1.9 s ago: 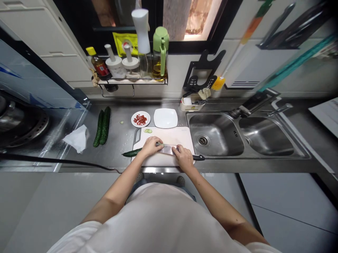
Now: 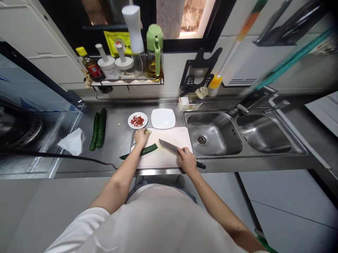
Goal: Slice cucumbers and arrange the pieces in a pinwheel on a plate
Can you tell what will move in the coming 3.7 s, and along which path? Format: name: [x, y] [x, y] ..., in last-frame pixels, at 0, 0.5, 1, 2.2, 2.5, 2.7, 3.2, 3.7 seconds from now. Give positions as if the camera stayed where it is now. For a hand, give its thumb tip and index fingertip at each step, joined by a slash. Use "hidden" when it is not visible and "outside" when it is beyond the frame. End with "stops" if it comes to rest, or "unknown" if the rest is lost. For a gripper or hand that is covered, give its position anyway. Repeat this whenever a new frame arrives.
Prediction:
kitchen knife with black handle: [176, 150] [177, 143] [166, 146] [159, 148] [160, 149] [162, 152] [159, 149] [162, 152]
left hand: [149, 132]/[147, 130] [147, 141]/[147, 140] [154, 146]/[155, 145] stops
right hand: [181, 154]/[177, 149] [178, 149]/[177, 149] [168, 150]/[168, 152] [164, 154]/[163, 153] [166, 157]/[164, 156] [168, 159]/[165, 158] [165, 156]/[162, 155] [167, 160]/[164, 159]

